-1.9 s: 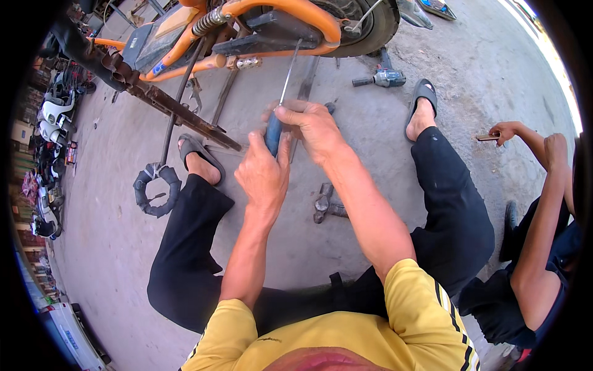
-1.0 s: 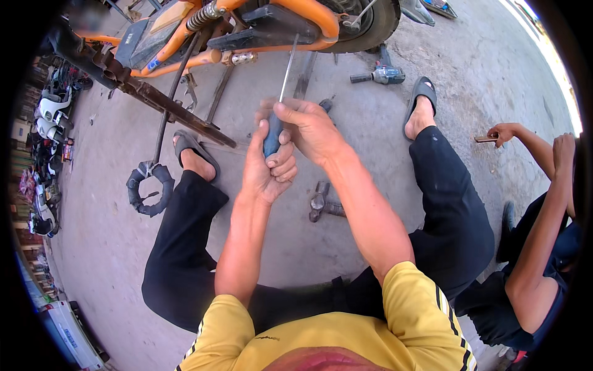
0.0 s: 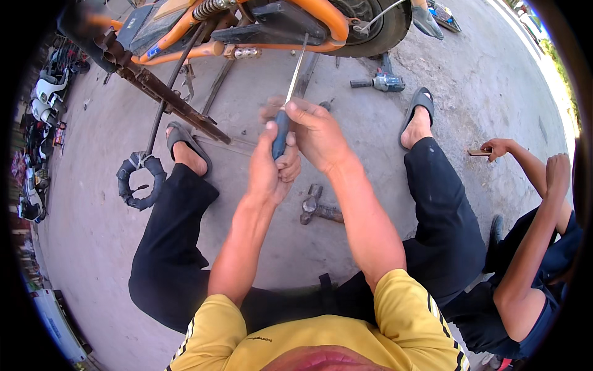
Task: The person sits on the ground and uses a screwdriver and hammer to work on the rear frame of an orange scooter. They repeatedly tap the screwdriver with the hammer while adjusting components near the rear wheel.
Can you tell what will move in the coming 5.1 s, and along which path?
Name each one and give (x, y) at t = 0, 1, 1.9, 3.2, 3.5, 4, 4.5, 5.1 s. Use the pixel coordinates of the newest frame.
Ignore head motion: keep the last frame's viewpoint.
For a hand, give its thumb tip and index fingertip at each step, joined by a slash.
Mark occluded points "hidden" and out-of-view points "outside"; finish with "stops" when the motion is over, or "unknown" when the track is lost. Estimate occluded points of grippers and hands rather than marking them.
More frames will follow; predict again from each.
blue-handled screwdriver: (287, 101) (281, 98) (283, 95) (283, 95) (279, 98) (278, 94) (274, 95) (270, 92)
left hand: (275, 123)/(291, 139) (283, 121)/(266, 127) (275, 117)/(271, 126) (277, 128)/(259, 131) (255, 117)/(276, 129) (253, 114)/(270, 130) (253, 116)/(265, 135) (248, 110)/(264, 129)
right hand: (285, 105)/(272, 104) (298, 73)/(297, 64) (315, 44)/(318, 35) (279, 87)/(262, 92) (279, 89)/(264, 93) (278, 87)/(264, 91) (276, 88)/(265, 89) (269, 89)/(261, 92)

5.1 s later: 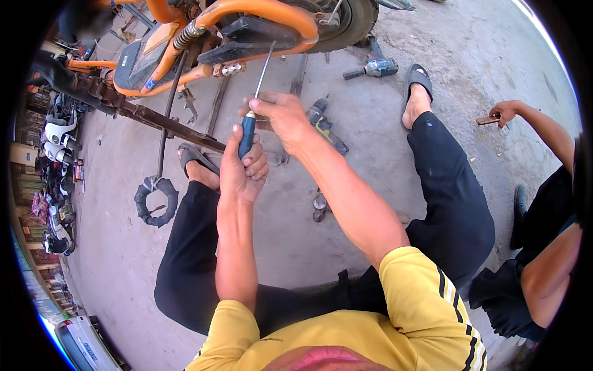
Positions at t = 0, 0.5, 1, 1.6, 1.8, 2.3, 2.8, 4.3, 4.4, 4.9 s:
blue-handled screwdriver: (254, 104) (257, 105) (255, 105) (254, 106) (257, 109) (265, 106) (272, 101) (258, 102) (259, 106) (258, 124)
left hand: (236, 124)/(255, 139) (240, 130)/(256, 143) (238, 128)/(258, 140) (233, 128)/(256, 140) (252, 131)/(246, 138) (263, 134)/(257, 139) (259, 132)/(274, 139) (237, 126)/(261, 140) (235, 129)/(259, 145) (255, 141)/(275, 161)
right hand: (251, 101)/(246, 105) (254, 99)/(246, 103) (253, 100)/(247, 103) (252, 98)/(247, 105) (256, 94)/(250, 101) (262, 88)/(258, 94) (273, 79)/(268, 84) (263, 62)/(262, 71) (263, 65)/(261, 73) (294, 56)/(298, 52)

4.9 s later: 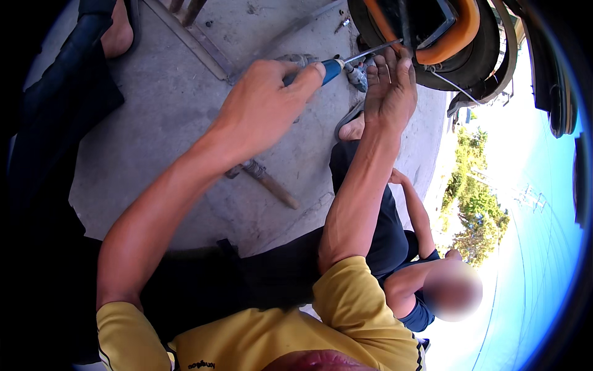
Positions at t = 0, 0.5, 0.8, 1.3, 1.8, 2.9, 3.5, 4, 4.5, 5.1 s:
blue-handled screwdriver: (344, 62) (328, 54) (331, 54) (324, 54) (353, 58) (350, 50) (349, 54) (353, 55) (354, 50) (354, 48)
left hand: (320, 70)/(294, 103) (307, 64)/(282, 94) (309, 63)/(279, 95) (301, 64)/(276, 90) (328, 68)/(300, 86) (310, 85)/(337, 51) (308, 92)/(331, 57) (328, 90)/(332, 53) (344, 78)/(325, 51) (330, 80)/(316, 54)
right hand: (408, 58)/(398, 48) (415, 44)/(412, 43) (407, 36)/(405, 38) (407, 41)/(405, 40) (395, 56)/(378, 41) (378, 41)/(366, 19) (372, 44)/(365, 22) (378, 44)/(369, 23) (379, 46)/(364, 25) (362, 42)/(347, 33)

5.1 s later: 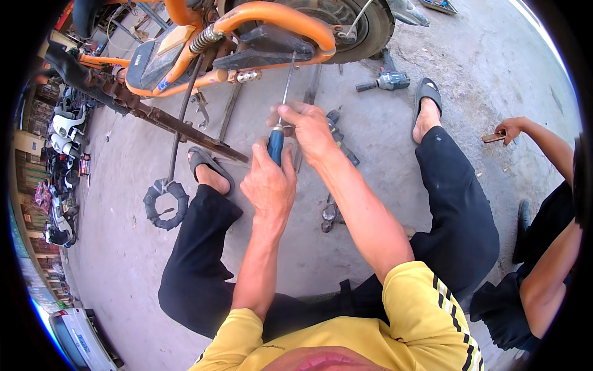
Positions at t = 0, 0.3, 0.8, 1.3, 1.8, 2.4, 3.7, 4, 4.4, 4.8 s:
left hand: (286, 146)/(264, 145) (258, 136)/(284, 143) (260, 144)/(272, 154) (276, 145)/(272, 151) (275, 145)/(264, 149) (268, 141)/(274, 148) (270, 142)/(282, 151) (280, 144)/(265, 146) (255, 138)/(277, 147) (295, 150)/(282, 147)
right hand: (279, 108)/(272, 113) (276, 105)/(269, 114) (274, 102)/(266, 112) (278, 99)/(273, 110) (277, 97)/(271, 107) (278, 95)/(273, 104) (282, 93)/(274, 101) (278, 95)/(274, 99) (279, 95)/(273, 105) (287, 98)/(287, 108)

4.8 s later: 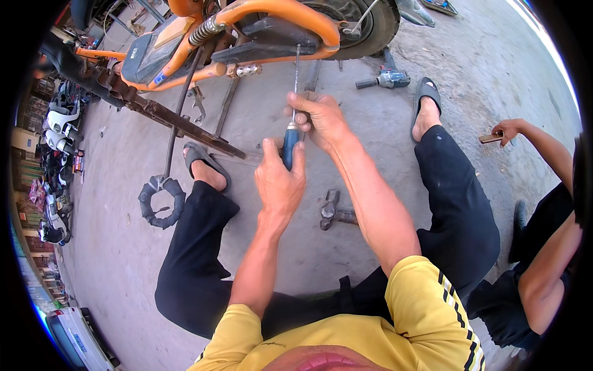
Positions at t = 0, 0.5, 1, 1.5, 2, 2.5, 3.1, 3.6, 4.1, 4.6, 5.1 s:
blue-handled screwdriver: (294, 113) (293, 116) (312, 132) (321, 151) (324, 148) (345, 93) (350, 109) (363, 122) (367, 126) (354, 143) (303, 117)
left hand: (297, 145)/(284, 142) (298, 148)/(284, 145) (288, 153)/(306, 161) (295, 160)/(304, 166) (300, 159)/(308, 165) (289, 131)/(303, 127) (294, 30)/(243, 29) (287, 46)/(246, 42) (270, 53)/(286, 54) (286, 71)/(286, 78) (307, 136)/(308, 139)
right hand: (291, 92)/(290, 102) (291, 89)/(292, 97) (294, 118)/(298, 131) (325, 139)/(318, 135) (323, 122)/(314, 120) (333, 107)/(337, 105) (343, 121)/(355, 130) (352, 122)/(363, 140) (357, 124)/(365, 144) (337, 128)/(344, 147) (294, 94)/(290, 111)

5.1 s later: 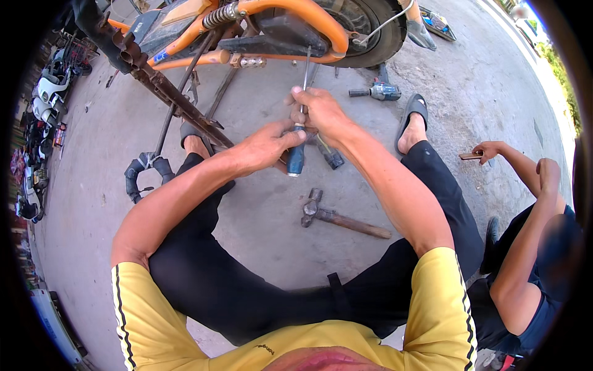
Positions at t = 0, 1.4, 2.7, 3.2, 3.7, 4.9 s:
blue-handled screwdriver: (302, 114) (283, 106) (269, 106) (272, 108) (266, 109) (241, 146)
left hand: (304, 132)/(302, 136) (282, 131)/(277, 136) (258, 131)/(260, 134) (268, 138)/(261, 132) (261, 141)/(253, 133) (235, 173)/(233, 171)
right hand: (296, 91)/(290, 107) (284, 83)/(270, 99) (296, 65)/(321, 51) (294, 69)/(317, 55) (297, 74)/(313, 57) (301, 73)/(321, 57)

